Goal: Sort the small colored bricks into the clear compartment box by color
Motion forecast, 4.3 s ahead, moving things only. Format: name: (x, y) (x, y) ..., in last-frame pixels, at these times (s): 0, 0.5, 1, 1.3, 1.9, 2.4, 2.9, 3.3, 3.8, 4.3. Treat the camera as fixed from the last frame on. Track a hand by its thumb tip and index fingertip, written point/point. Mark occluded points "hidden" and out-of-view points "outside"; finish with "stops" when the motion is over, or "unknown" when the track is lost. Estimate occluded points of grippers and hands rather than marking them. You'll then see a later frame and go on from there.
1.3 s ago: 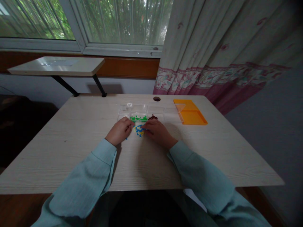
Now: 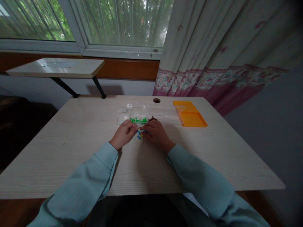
small white brick: (138, 128) (140, 127) (141, 128) (149, 121) (171, 117) hidden hidden hidden hidden hidden
left hand: (138, 127)/(137, 131) (140, 126)/(139, 130) (140, 127)/(140, 131) (140, 126)/(142, 125) (139, 126)/(142, 127) (141, 136)/(140, 133) (139, 137)/(141, 134) (140, 135)/(140, 135) (143, 138)/(141, 134) (141, 135)/(140, 135)
right hand: (142, 133)/(140, 129) (142, 130)/(141, 128) (143, 129)/(141, 129) (152, 123)/(150, 123) (172, 117)/(172, 118) (164, 119)/(162, 120) (159, 122)/(158, 122) (155, 126)/(153, 126) (154, 127)/(152, 128) (153, 127)/(151, 128)

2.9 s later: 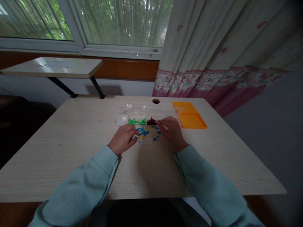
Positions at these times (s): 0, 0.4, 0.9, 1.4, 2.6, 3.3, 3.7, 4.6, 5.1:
small white brick: hidden hidden hidden hidden (134, 132) (135, 133) (137, 131) (142, 131) (164, 117)
left hand: (137, 138)/(139, 136) (138, 137)/(138, 136) (141, 140)/(139, 135) (139, 137)/(138, 136) (135, 133)/(135, 132) (136, 135)/(137, 133) (136, 134)/(137, 134) (141, 130)/(140, 135) (138, 128)/(139, 131)
right hand: (158, 123)/(156, 123) (154, 127)/(152, 127) (152, 128)/(150, 130) (152, 129)/(150, 129) (151, 129)/(149, 130) (151, 129)/(150, 130) (151, 129)/(149, 130) (144, 134)/(142, 132) (165, 118)/(164, 119)

